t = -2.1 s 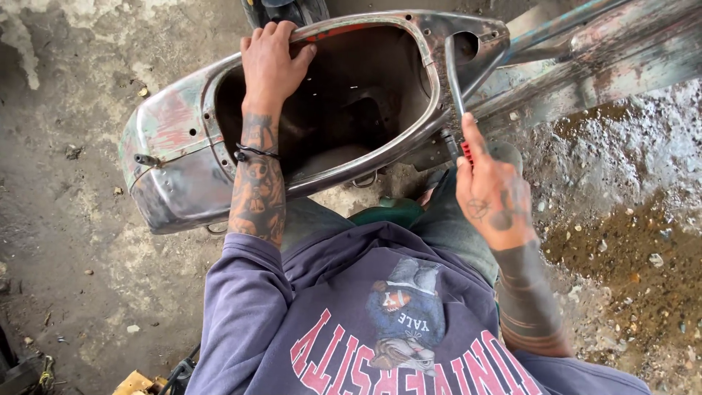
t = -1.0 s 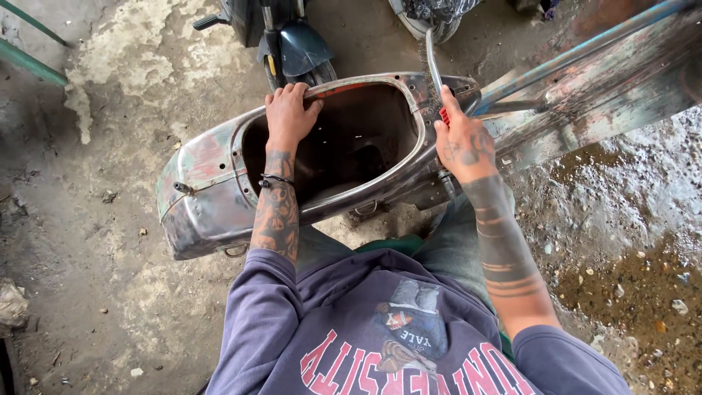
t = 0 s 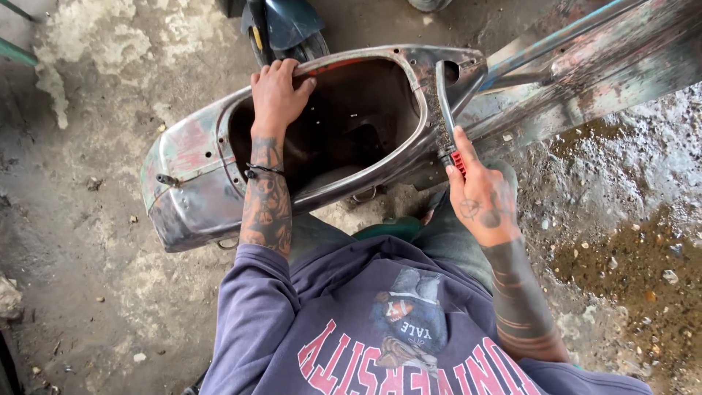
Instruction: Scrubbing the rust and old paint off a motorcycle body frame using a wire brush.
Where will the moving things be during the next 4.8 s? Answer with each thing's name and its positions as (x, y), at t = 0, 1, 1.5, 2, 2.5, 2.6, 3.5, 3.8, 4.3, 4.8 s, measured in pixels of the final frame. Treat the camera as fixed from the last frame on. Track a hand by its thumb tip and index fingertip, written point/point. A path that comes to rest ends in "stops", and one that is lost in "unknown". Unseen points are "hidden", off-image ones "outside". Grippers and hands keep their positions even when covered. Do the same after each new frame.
wire brush with red handle: (448, 118) (435, 46) (442, 87) (446, 111) (437, 83) (444, 118) (440, 83) (435, 67) (428, 53) (443, 91)
right hand: (448, 163)/(461, 121) (438, 97)/(448, 55) (445, 137)/(455, 96) (451, 160)/(459, 116) (441, 133)/(450, 87) (450, 166)/(458, 124) (446, 133)/(453, 90) (440, 120)/(448, 73) (434, 106)/(444, 61) (448, 140)/(456, 99)

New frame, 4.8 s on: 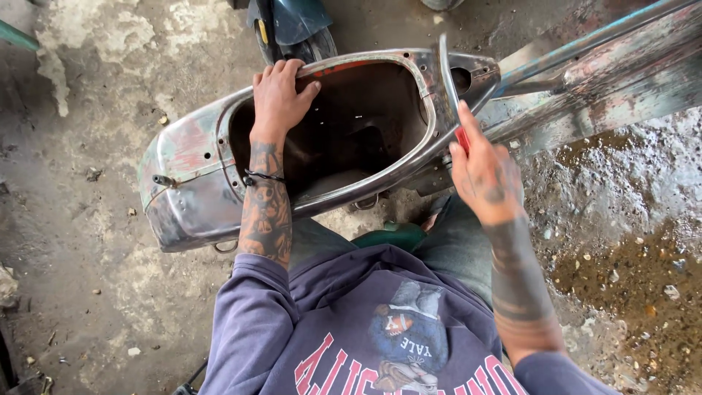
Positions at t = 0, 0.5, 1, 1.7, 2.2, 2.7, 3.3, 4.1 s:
wire brush with red handle: (452, 93) (448, 112) (437, 71) (440, 79) (429, 43) (427, 74) (448, 93) (443, 57)
right hand: (453, 146)/(464, 103) (452, 161)/(463, 116) (439, 127)/(450, 80) (442, 138)/(452, 94) (435, 102)/(444, 57) (432, 128)/(443, 84) (448, 146)/(459, 104) (446, 112)/(460, 69)

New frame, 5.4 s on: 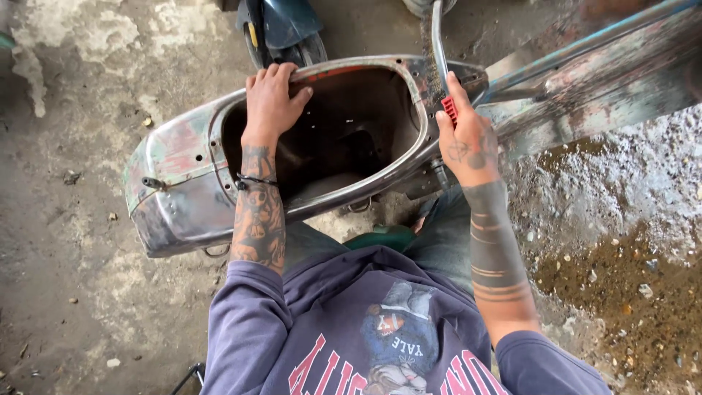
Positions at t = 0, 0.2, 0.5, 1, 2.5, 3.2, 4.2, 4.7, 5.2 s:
wire brush with red handle: (441, 60) (448, 92) (450, 96) (485, 82) (491, 69) (522, 86) (517, 87) (531, 86) (526, 65)
stripped metal motorcycle body frame: (344, 134) (343, 135) (344, 136) (355, 125) (358, 126) (362, 130) (367, 133) (362, 134) (362, 125)
left hand: (309, 90)/(295, 69) (310, 90)/(296, 69) (308, 95)/(293, 69) (315, 190)/(303, 190) (319, 182)/(310, 200) (317, 188)/(301, 209) (326, 189)/(296, 210) (327, 191)/(291, 208) (318, 189)/(293, 209)
right hand: (442, 118)/(454, 75) (450, 143)/(463, 102) (451, 148)/(463, 107) (487, 130)/(498, 95) (515, 103)/(509, 75) (533, 118)/(532, 87) (530, 120)/(530, 89) (542, 118)/(541, 88) (544, 101)/(541, 71)

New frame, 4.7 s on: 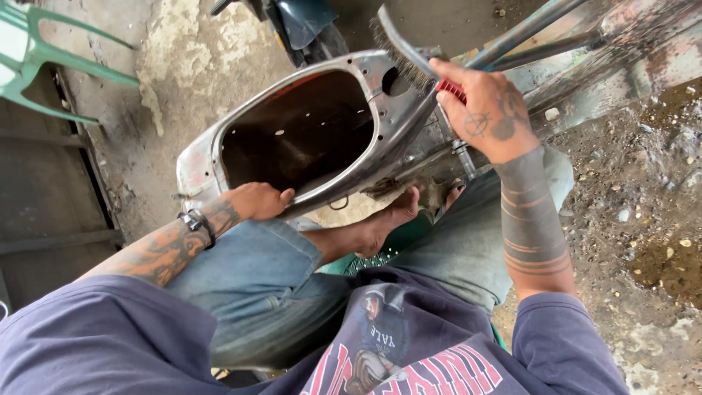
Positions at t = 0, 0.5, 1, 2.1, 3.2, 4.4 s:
wire brush with red handle: (418, 60) (418, 35) (408, 41) (414, 46) (391, 53) (356, 33)
stripped metal motorcycle body frame: (324, 129) (321, 121) (315, 134) (331, 125) (323, 111) (330, 122)
left hand: (291, 188)/(271, 204) (274, 189)/(262, 207) (272, 196)/(260, 210) (268, 202)/(262, 208) (279, 76)/(264, 77) (281, 85)/(270, 84)
right hand: (439, 92)/(433, 59) (445, 71)/(438, 37) (441, 72)/(433, 40) (435, 89)/(434, 52) (410, 99)/(407, 64) (374, 83)/(370, 46)

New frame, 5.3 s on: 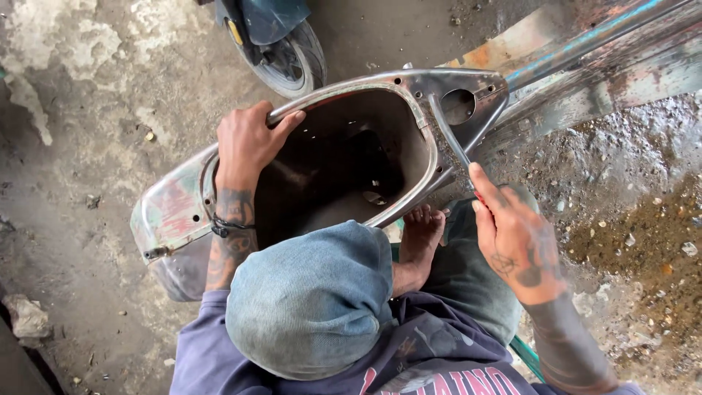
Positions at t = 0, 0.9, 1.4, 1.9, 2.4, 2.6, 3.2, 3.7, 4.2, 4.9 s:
wire brush with red handle: (456, 150) (447, 90) (444, 80) (444, 70) (434, 86) (447, 115) (456, 124) (449, 107) (456, 122) (451, 118)
left hand: (299, 110)/(267, 121) (301, 104)/(266, 115) (299, 105)/(265, 115) (298, 114)/(266, 118) (297, 116)/(265, 118) (296, 115)/(264, 116) (295, 116)/(262, 117) (291, 117)/(262, 117) (291, 117)/(265, 114) (284, 126)/(263, 122)
right hand: (475, 195)/(472, 153) (466, 152)/(466, 109) (463, 140)/(463, 96) (460, 135)/(460, 96) (457, 148)/(453, 103) (468, 170)/(463, 125) (473, 178)/(470, 132) (469, 168)/(466, 120) (473, 176)/(470, 129) (473, 175)/(467, 128)

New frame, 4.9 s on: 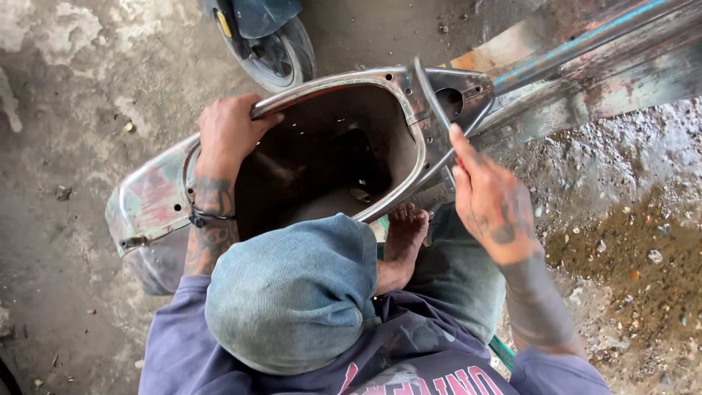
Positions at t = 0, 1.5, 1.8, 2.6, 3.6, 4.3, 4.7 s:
wire brush with red handle: (439, 113) (444, 99) (435, 89) (454, 146) (454, 146) (454, 135) (453, 137)
right hand: (457, 169)/(453, 123) (456, 151)/(456, 102) (452, 157)/(448, 103) (466, 200)/(467, 154) (468, 198)/(469, 152) (464, 194)/(470, 145) (462, 191)/(465, 143)

